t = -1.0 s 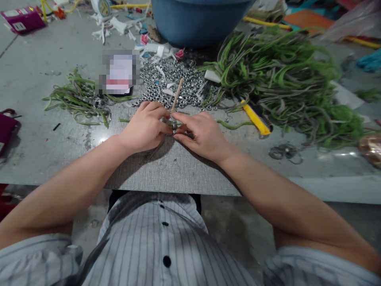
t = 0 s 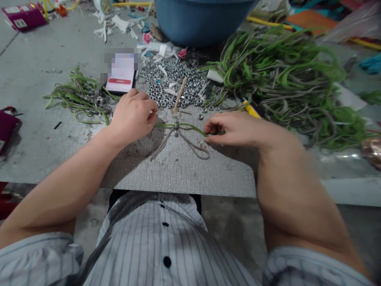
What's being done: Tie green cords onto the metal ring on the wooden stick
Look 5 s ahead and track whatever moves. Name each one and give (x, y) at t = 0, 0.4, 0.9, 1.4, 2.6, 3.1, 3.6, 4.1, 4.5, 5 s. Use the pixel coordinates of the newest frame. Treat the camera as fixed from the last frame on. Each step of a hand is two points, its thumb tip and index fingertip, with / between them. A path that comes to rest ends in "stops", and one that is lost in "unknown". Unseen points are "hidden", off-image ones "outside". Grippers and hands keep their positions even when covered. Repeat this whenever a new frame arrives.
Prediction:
green cord: (183, 126) (187, 115) (188, 113) (184, 120) (178, 123) (182, 122) (185, 122) (183, 121) (182, 121) (177, 123)
left hand: (149, 113)/(152, 116) (163, 119)/(162, 122) (172, 128)/(173, 127) (140, 126)/(142, 124) (165, 110)/(164, 109) (172, 127)/(185, 125) (174, 124)/(180, 129) (174, 125)/(177, 130) (171, 127)/(172, 133) (164, 130)/(165, 134)
right hand: (207, 140)/(209, 138) (198, 113)/(207, 117) (195, 109)/(202, 113) (203, 108)/(196, 107) (176, 131)/(178, 137) (182, 131)/(186, 135) (187, 117)/(186, 136) (179, 123)/(184, 133) (179, 129)/(181, 134) (178, 133)/(178, 136)

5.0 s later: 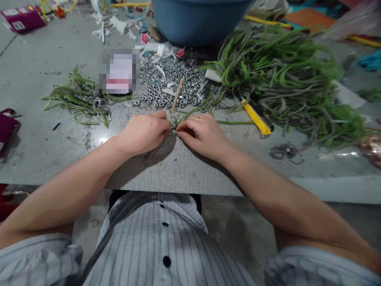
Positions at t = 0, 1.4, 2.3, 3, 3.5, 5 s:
green cord: (176, 123) (179, 120) (186, 129) (184, 127) (182, 127) (181, 122)
left hand: (163, 130)/(163, 134) (169, 136)/(169, 131) (169, 136)/(170, 131) (168, 138)/(170, 126) (158, 135)/(168, 124) (169, 132)/(169, 134)
right hand: (177, 133)/(176, 136) (178, 134)/(179, 138) (204, 128)/(209, 131) (213, 111)/(210, 112) (201, 112)/(204, 115) (188, 132)/(174, 110)

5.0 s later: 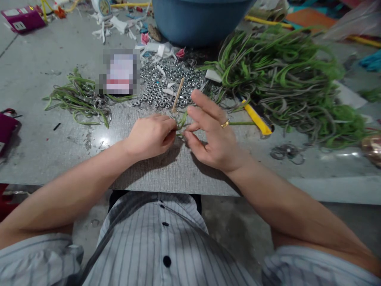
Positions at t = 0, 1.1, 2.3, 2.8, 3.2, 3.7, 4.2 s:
left hand: (170, 132)/(169, 135) (164, 136)/(164, 135) (173, 129)/(169, 132) (177, 126)/(172, 134) (169, 132)/(172, 134) (167, 133)/(169, 136) (168, 135)/(169, 136)
right hand: (188, 132)/(174, 111) (177, 138)/(172, 139) (180, 130)/(178, 133) (180, 130)/(175, 133) (179, 136)/(177, 139) stops

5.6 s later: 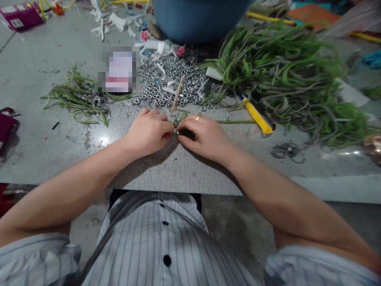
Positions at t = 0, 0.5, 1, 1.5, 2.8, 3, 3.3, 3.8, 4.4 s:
green cord: (179, 121) (181, 129) (183, 128) (182, 127) (170, 129) (170, 128) (181, 128) stops
left hand: (165, 133)/(165, 136) (166, 136)/(169, 128) (165, 129)/(166, 133) (163, 130)/(164, 134) (135, 120)/(129, 125) (138, 118)/(137, 119) (172, 129)/(174, 128) (174, 134)/(173, 130) (172, 133)/(173, 131)
right hand: (179, 136)/(175, 134) (191, 130)/(183, 127) (195, 132)/(195, 134) (192, 128)/(188, 125) (175, 136)/(173, 133) (175, 138)/(175, 134) (185, 127)/(186, 129) (185, 131)/(185, 133) (181, 128)/(180, 129)

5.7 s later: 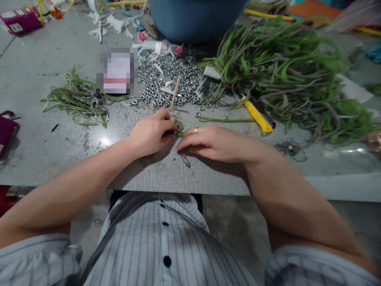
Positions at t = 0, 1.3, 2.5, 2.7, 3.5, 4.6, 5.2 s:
grey cord: (185, 158) (173, 153) hidden hidden hidden (178, 151) (178, 151)
right hand: (187, 150)/(176, 156) (176, 148)/(178, 152) (179, 129)/(174, 132) (180, 132)/(172, 132) (177, 130)/(176, 134) (176, 148)/(172, 122) (177, 150)/(173, 114)

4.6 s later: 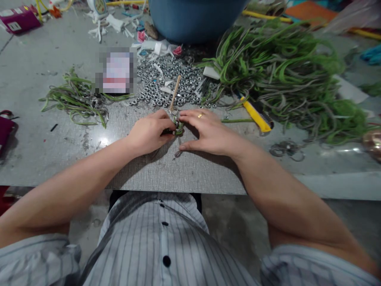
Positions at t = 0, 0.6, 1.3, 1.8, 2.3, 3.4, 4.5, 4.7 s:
green cord: (179, 130) (179, 129) (179, 128) (183, 121) (183, 121) (175, 133) (180, 125) (181, 125)
left hand: (170, 135)/(173, 131) (170, 136)/(175, 132) (158, 126)/(170, 127) (159, 126)/(171, 128) (166, 128)/(174, 130) (167, 129)/(170, 133) (167, 134)/(173, 136) (167, 135)/(172, 135)
right hand: (175, 148)/(171, 122) (176, 150)/(173, 114) (179, 140)/(172, 110) (160, 148)/(160, 153) (178, 119)/(180, 124) (172, 140)/(173, 137) (175, 138)/(174, 142) (173, 140)/(172, 142)

